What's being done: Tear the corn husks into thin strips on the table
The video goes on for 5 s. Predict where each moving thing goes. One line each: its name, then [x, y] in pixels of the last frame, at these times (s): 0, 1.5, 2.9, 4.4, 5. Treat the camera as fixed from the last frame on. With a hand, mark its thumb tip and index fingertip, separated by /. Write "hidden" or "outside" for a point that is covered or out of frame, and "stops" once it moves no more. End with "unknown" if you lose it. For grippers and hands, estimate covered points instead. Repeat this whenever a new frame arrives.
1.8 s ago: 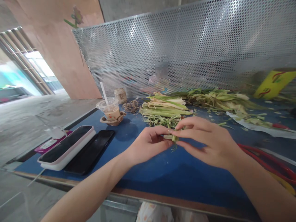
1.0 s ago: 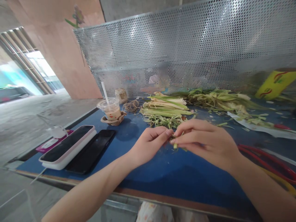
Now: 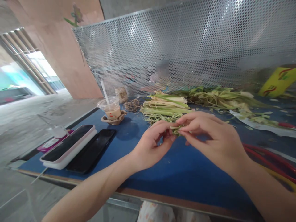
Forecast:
small green corn husk piece: [176, 130] [179, 135] [178, 140] [177, 133] [174, 129]
left hand: [175, 138]/[182, 128] [178, 144]/[182, 118] [177, 145]/[164, 122] [172, 133]/[156, 101] [166, 124]/[151, 104]
right hand: [184, 132]/[185, 135] [182, 137]/[181, 132] [180, 140]/[178, 140] [173, 141]/[173, 131] [174, 142]/[174, 119]

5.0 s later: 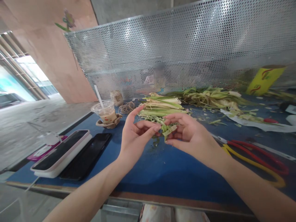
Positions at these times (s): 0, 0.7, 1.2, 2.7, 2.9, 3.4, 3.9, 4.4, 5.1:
small green corn husk piece: [166, 130] [168, 127] [169, 132] [169, 129] [171, 129] [165, 131] [164, 127] [164, 126] [160, 127]
left hand: [159, 125]/[145, 106] [158, 125]/[144, 110] [160, 127]/[146, 116] [163, 129]/[164, 130] [164, 129]/[165, 130] [160, 128]/[161, 127] [165, 132]/[163, 124] [161, 127]/[161, 127] [166, 134]/[155, 114]
right hand: [168, 142]/[167, 121] [170, 134]/[177, 138] [169, 135]/[169, 126] [167, 132]/[171, 126] [164, 135]/[165, 122] [164, 135]/[167, 139] [167, 134]/[164, 127] [174, 128]/[166, 126] [171, 131]/[165, 122]

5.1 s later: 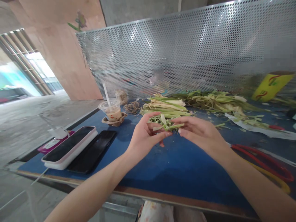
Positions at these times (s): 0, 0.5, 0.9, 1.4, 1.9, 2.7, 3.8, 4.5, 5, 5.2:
small green corn husk piece: [166, 126] [171, 137] [172, 134] [167, 132] [169, 129] [174, 135] [171, 129] [171, 134] [175, 136] [176, 132]
left hand: [172, 134]/[161, 114] [176, 146]/[151, 111] [176, 146]/[160, 115] [178, 136]/[176, 135] [174, 136]/[174, 130] [176, 142]/[171, 122] [174, 134]/[169, 122] [177, 140]/[166, 119] [179, 146]/[172, 123] [174, 135]/[169, 119]
right hand: [177, 131]/[171, 122] [170, 143]/[169, 139] [171, 135]/[172, 134] [175, 133]/[178, 136] [182, 125]/[187, 129] [181, 123]/[183, 129] [180, 130]/[184, 134] [173, 133]/[170, 130] [175, 129]/[179, 133] [177, 127]/[177, 129]

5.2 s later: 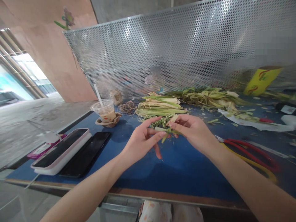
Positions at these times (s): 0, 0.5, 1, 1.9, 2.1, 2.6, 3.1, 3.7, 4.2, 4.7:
small green corn husk piece: [168, 130] [165, 130] [166, 132] [168, 133] [168, 131] [167, 131] [166, 131] [161, 131] [161, 133] [159, 129]
left hand: [167, 134]/[162, 118] [160, 129]/[158, 133] [164, 137]/[155, 114] [164, 136]/[143, 108] [165, 136]/[146, 111] [162, 132]/[161, 130] [159, 129]/[158, 135] [167, 135]/[168, 132] [166, 135]/[166, 135] [160, 126]/[161, 131]
right hand: [169, 126]/[169, 127] [169, 132]/[169, 127] [165, 138]/[164, 135] [167, 135]/[167, 134] [166, 134]/[167, 132] [165, 135]/[163, 125] [165, 132]/[166, 123] [165, 131]/[167, 121] [169, 130]/[176, 123] [168, 135]/[162, 135]

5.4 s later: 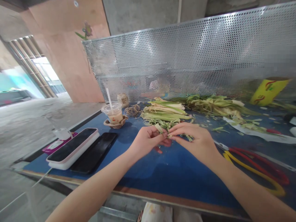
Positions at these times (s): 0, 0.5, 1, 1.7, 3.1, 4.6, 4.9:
small green corn husk piece: [165, 132] [166, 133] [165, 134] [168, 137] [170, 134] [173, 132] [171, 130]
left hand: [170, 134]/[168, 135] [171, 138]/[169, 138] [172, 137]/[169, 140] [173, 141]/[170, 148] [169, 133]/[166, 143] [171, 132]/[173, 141] [170, 130]/[170, 137]
right hand: [173, 136]/[171, 138] [170, 135]/[174, 132] [171, 138]/[171, 135] [171, 140]/[178, 139] [173, 135]/[178, 136] [172, 135]/[188, 130] [173, 134]/[185, 129]

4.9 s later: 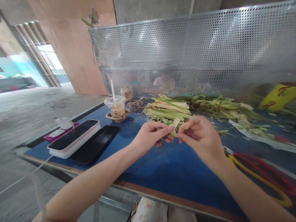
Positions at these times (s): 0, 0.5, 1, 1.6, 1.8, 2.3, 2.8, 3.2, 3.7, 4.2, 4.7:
small green corn husk piece: [176, 128] [174, 129] [170, 132] [177, 129] [175, 126] [176, 132] [175, 131] [173, 128] [172, 128] [177, 132] [174, 137]
left hand: [175, 128]/[174, 135] [173, 126]/[174, 135] [171, 122]/[175, 136] [171, 125]/[173, 127] [168, 123]/[169, 125] [176, 128]/[172, 134] [178, 134]/[174, 134] [175, 131]/[174, 130] [174, 130]/[175, 132] [177, 141]/[183, 137] [182, 142]/[180, 144]
right hand: [178, 133]/[191, 129] [176, 133]/[172, 130] [182, 134]/[168, 127] [179, 128]/[175, 121] [182, 128]/[178, 118] [186, 129]/[180, 122] [184, 128]/[182, 127] [170, 141]/[174, 131] [176, 132]/[172, 129] [176, 133]/[175, 133] [175, 138]/[174, 130]

